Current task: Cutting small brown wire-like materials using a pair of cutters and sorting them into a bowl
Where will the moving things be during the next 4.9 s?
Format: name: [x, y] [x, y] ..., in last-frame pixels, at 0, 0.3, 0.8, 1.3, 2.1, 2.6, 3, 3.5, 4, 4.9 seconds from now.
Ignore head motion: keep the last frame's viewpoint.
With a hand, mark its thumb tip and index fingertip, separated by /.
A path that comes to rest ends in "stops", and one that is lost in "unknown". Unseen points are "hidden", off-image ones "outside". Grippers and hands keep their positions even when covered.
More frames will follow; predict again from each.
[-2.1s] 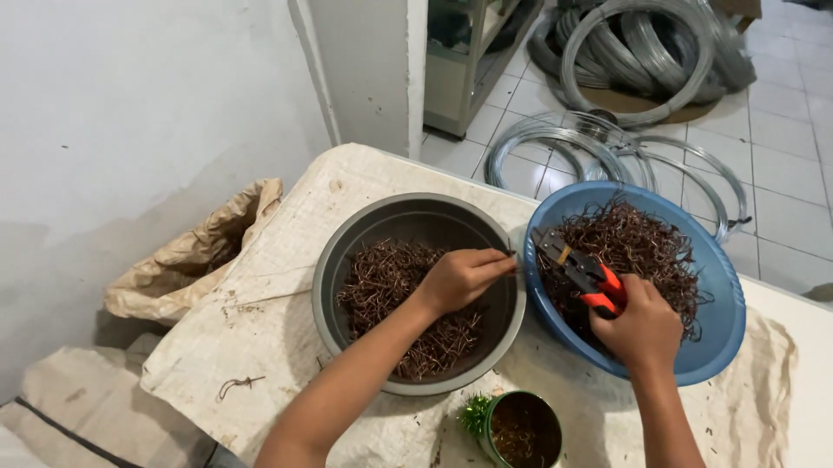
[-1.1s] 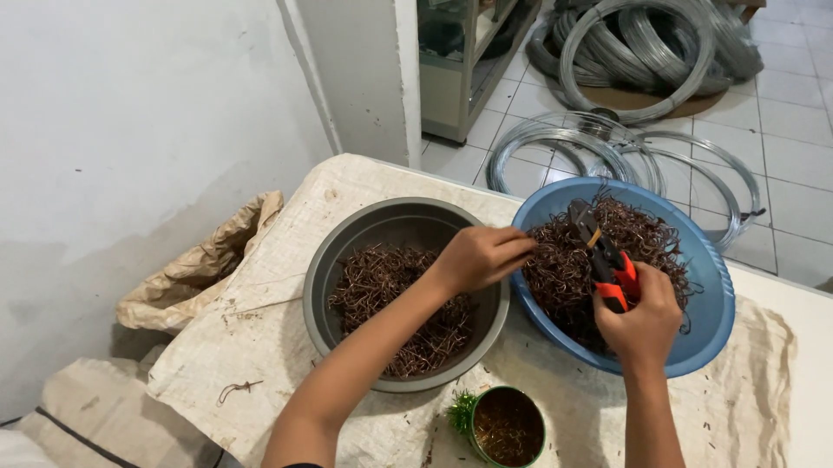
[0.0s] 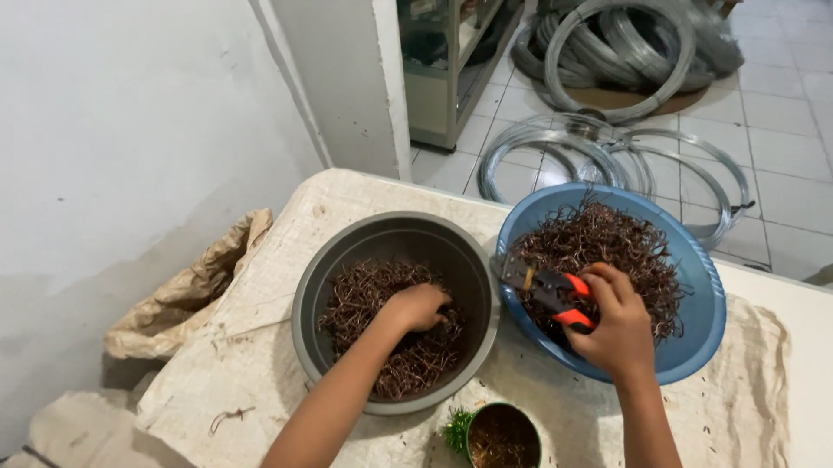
black cutters with orange handles: [547, 289] [543, 289] [551, 284] [532, 296] [523, 297] [526, 270] [526, 272] [526, 273] [532, 267] [536, 269]
small brown wire piece: hidden hidden hidden [465, 268] [443, 274] [459, 263] [457, 261] [455, 259] [453, 256] [471, 258]
left hand: [442, 321]/[444, 305] [443, 321]/[447, 308] [455, 289]/[462, 276] [451, 271]/[456, 264] [437, 253]/[437, 232] [450, 264]/[444, 264] [440, 261]/[442, 266] [445, 288]/[447, 282] [448, 275]/[448, 262] [460, 284]/[462, 280]
right hand: [566, 318]/[581, 282] [564, 322]/[580, 283] [565, 312]/[583, 279] [556, 326]/[565, 281] [547, 329]/[559, 282] [564, 296]/[565, 251] [557, 298]/[569, 257] [559, 299]/[569, 257] [562, 295]/[575, 257] [557, 298]/[570, 248]

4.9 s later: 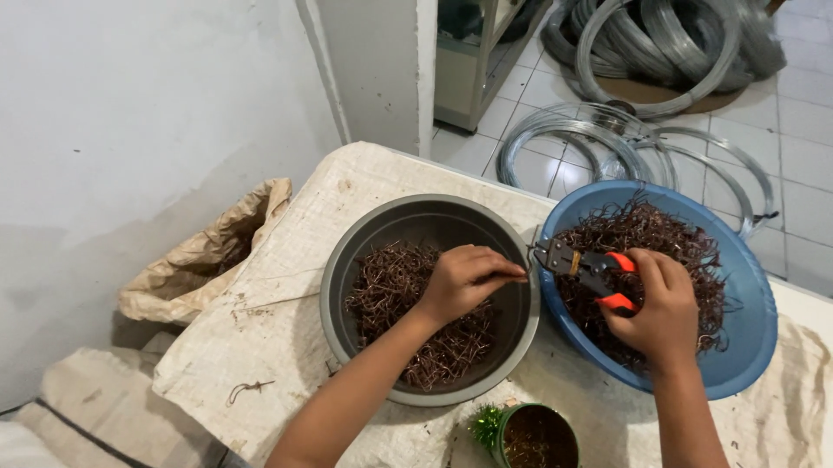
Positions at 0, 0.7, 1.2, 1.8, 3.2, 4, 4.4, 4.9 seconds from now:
black cutters with orange handles: [588, 269] [583, 270] [577, 265] [572, 261] [670, 245] [629, 250] [629, 250] [619, 252]
small brown wire piece: [531, 252] [530, 261] [523, 258] [519, 254] [560, 230] hidden hidden hidden
left hand: [515, 280]/[519, 275] [516, 282]/[520, 283] [512, 273]/[514, 278] [507, 270]/[509, 270] [549, 235]/[552, 223] [456, 270]/[463, 252] [455, 264]/[455, 254] [474, 229]/[477, 205]
right hand: [609, 301]/[632, 251] [597, 299]/[619, 251] [594, 297]/[618, 252] [599, 290]/[620, 260] [665, 272]/[704, 251] [632, 279]/[672, 254] [634, 280]/[671, 252] [629, 281]/[665, 253]

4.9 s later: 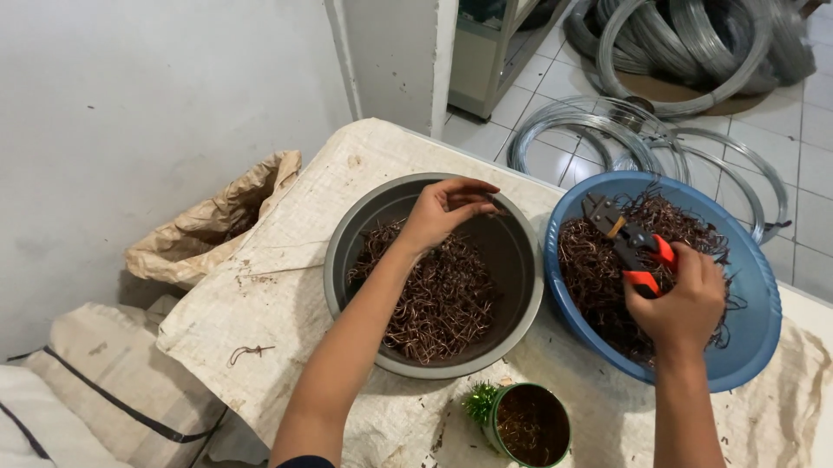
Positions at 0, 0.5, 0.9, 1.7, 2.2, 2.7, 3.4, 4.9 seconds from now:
black cutters with orange handles: [627, 243] [600, 253] [595, 255] [591, 255] [583, 252] [619, 240] [662, 240] [629, 249]
small brown wire piece: [502, 207] [531, 219] [545, 238] [539, 233] [536, 235] [546, 229] hidden hidden
left hand: [485, 209]/[489, 185] [514, 239]/[520, 225] [532, 255]/[539, 244] [526, 250]/[534, 241] [528, 244]/[531, 237] [532, 247]/[537, 238] [608, 250]/[639, 227] [458, 251]/[457, 246]
right hand: [634, 272]/[673, 246] [617, 288]/[645, 248] [613, 294]/[636, 246] [612, 285]/[633, 256] [605, 285]/[634, 266] [625, 279]/[666, 254] [651, 263]/[690, 252] [634, 276]/[671, 245]

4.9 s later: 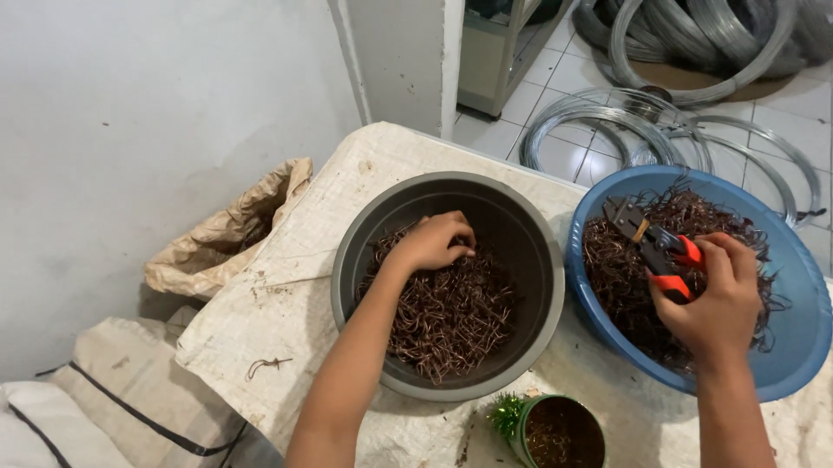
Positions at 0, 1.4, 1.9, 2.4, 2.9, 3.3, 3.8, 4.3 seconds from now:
black cutters with orange handles: [651, 247] [613, 253] [611, 252] [608, 249] [615, 249] [623, 257] [608, 258] [604, 258]
small brown wire piece: hidden [553, 224] [549, 208] [546, 218] [557, 220] [569, 228] [558, 231] [549, 232]
left hand: [470, 254]/[469, 249] [526, 223]/[538, 224] [520, 217]/[533, 211] [544, 228]/[554, 227] [560, 243]/[570, 245] [551, 259]/[561, 234] [547, 266]/[556, 260] [543, 259]/[551, 258]
right hand: [658, 275]/[697, 241] [638, 291]/[666, 245] [636, 292]/[666, 247] [629, 286]/[663, 245] [640, 287]/[663, 247] [639, 295]/[652, 250] [629, 295]/[653, 243] [629, 292]/[654, 240]

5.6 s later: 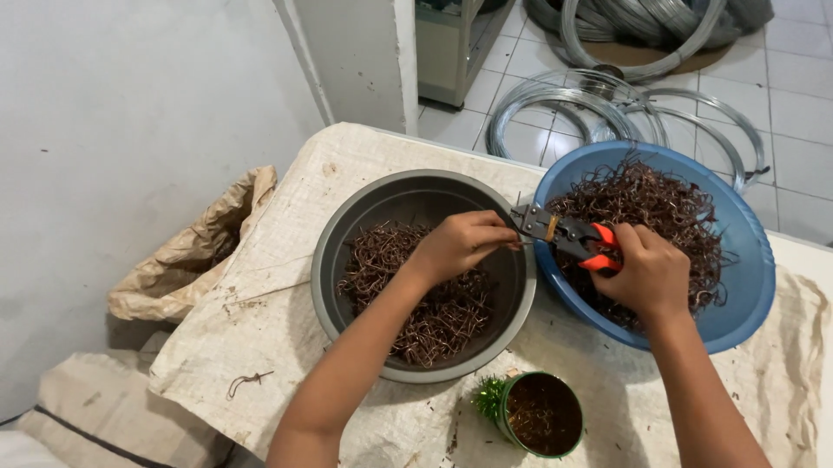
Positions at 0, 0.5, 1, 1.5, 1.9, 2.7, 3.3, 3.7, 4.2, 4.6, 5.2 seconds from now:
black cutters with orange handles: [566, 235] [570, 231] [635, 218] [656, 215] [628, 220] [618, 222] [608, 223] [587, 232] [574, 241] stops
small brown wire piece: hidden hidden hidden hidden hidden [471, 225] [497, 191] [504, 205] [509, 219] stops
left hand: [504, 245]/[516, 237] [506, 238]/[517, 232] [516, 243]/[530, 233] [563, 206]/[592, 156] [442, 243]/[431, 237] [460, 235]/[463, 219] [484, 219]/[492, 201] [483, 213]/[489, 201] [492, 215]/[487, 187] [492, 215]/[492, 197] [499, 216]/[499, 204]
right hand: [602, 256]/[618, 235] [599, 264]/[628, 228] [632, 241]/[675, 209] [639, 233]/[683, 208] [623, 243]/[667, 208] [626, 250]/[658, 210] [622, 256]/[651, 212] [611, 264]/[634, 217] [602, 268]/[619, 220] [600, 268]/[619, 219] [598, 270]/[611, 220]

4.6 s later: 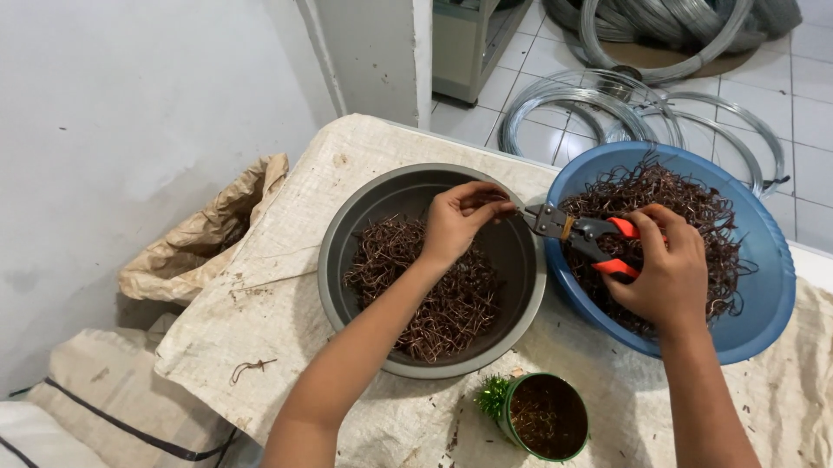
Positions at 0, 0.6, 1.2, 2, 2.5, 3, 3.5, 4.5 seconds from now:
black cutters with orange handles: [583, 235] [580, 237] [584, 242] [595, 232] stops
small brown wire piece: [523, 212] [523, 215] [530, 228] [530, 219] [547, 208] stops
left hand: [502, 207]/[503, 189] [509, 208]/[509, 196] [521, 222]/[519, 205] [516, 243]/[522, 239] [535, 235]/[546, 226] [544, 242]/[553, 232] [544, 244]/[554, 237] [539, 235]/[551, 224]
right hand: [609, 265]/[632, 216] [607, 268]/[623, 216] [614, 270]/[626, 225] [619, 265]/[642, 213] [616, 264]/[637, 208] [616, 267]/[632, 208] [615, 263]/[640, 214] [624, 257]/[643, 236]

